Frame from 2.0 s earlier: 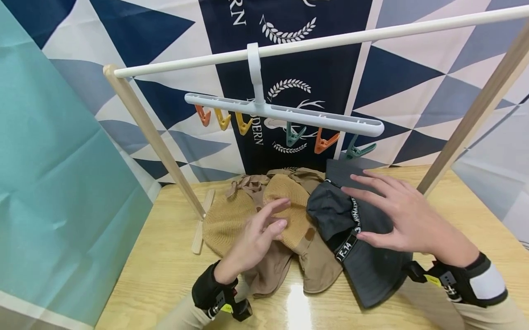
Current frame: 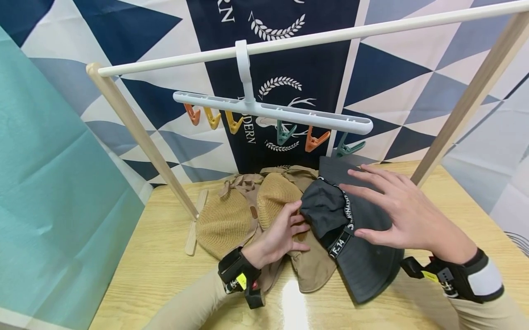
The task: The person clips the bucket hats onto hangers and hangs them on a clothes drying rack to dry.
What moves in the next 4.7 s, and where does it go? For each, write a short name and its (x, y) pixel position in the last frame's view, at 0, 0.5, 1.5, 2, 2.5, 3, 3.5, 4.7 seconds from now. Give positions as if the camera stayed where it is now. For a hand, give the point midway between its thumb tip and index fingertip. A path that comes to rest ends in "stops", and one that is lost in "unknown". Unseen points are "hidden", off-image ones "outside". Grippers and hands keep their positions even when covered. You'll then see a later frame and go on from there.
left hand: (312, 203) (315, 207) (330, 215) (335, 213) (337, 213) (335, 214) (337, 213) (341, 214)

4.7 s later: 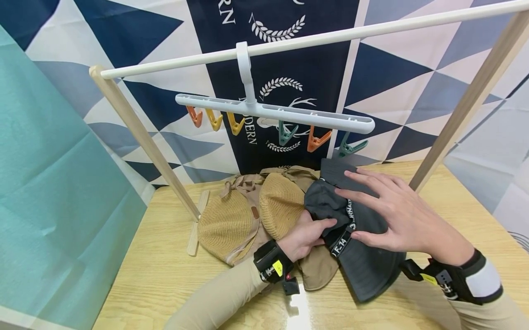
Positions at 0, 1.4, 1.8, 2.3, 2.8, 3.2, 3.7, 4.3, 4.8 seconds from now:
dark gray bucket hat with lettered band: (351, 227) (356, 230) (357, 230) (358, 231) (358, 235) (359, 239) (359, 251) (356, 259) (352, 261)
left hand: (342, 214) (344, 217) (343, 217) (345, 215) (346, 218) (346, 220) (346, 228) (343, 234) (340, 235)

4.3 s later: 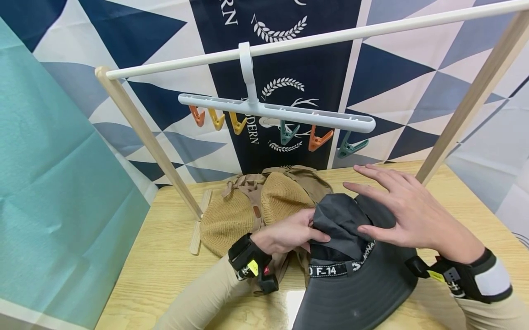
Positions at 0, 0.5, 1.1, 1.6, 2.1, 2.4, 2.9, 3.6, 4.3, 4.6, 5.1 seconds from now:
dark gray bucket hat with lettered band: (357, 258) (353, 260) (344, 260) (339, 261) (337, 261) (337, 262) (337, 262) (341, 261) (342, 260) (345, 259) (348, 253)
left hand: (344, 234) (342, 234) (333, 235) (326, 237) (325, 237) (323, 238) (322, 236) (322, 233) (329, 230) stops
right hand: (358, 206) (356, 208) (361, 210) (361, 218) (361, 225) (359, 226) (365, 233) (365, 230) (368, 230) (370, 230) (386, 225)

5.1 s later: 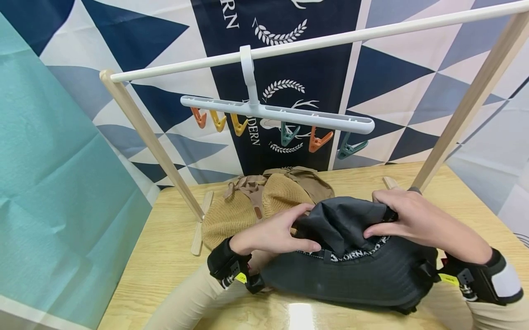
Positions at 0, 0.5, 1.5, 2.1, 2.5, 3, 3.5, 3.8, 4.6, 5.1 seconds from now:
dark gray bucket hat with lettered band: (349, 253) (354, 247) (354, 238) (348, 238) (345, 239) (341, 239) (337, 237) (331, 239) (335, 244) (336, 245)
left hand: (328, 230) (325, 227) (312, 221) (317, 227) (317, 222) (313, 223) (311, 224) stops
right hand: (386, 225) (397, 221) (401, 215) (392, 214) (389, 213) (382, 210) (373, 203) (372, 201) (360, 215) (367, 215)

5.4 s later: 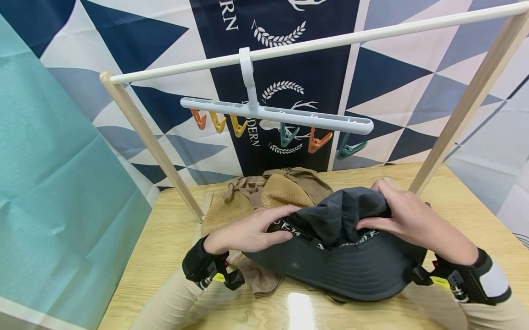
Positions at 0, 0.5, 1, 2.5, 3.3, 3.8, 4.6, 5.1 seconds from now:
dark gray bucket hat with lettered band: (338, 245) (347, 241) (347, 233) (327, 219) (317, 220) (314, 219) stops
left hand: (307, 223) (301, 220) (290, 211) (278, 208) (277, 199) stops
right hand: (373, 215) (383, 211) (392, 205) (380, 192) (366, 195) (365, 194) (356, 188) (355, 190)

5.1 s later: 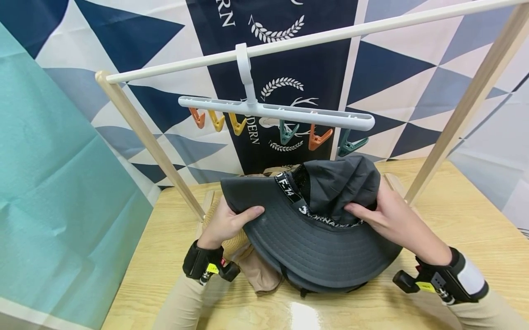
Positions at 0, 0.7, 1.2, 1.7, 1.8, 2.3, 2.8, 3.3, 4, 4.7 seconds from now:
dark gray bucket hat with lettered band: (312, 218) (313, 218) (312, 218) (306, 216) (304, 215) stops
right hand: (356, 188) (354, 188) (354, 187) (357, 189) (358, 186) (361, 179) (370, 159) (375, 141) (382, 106) (370, 96)

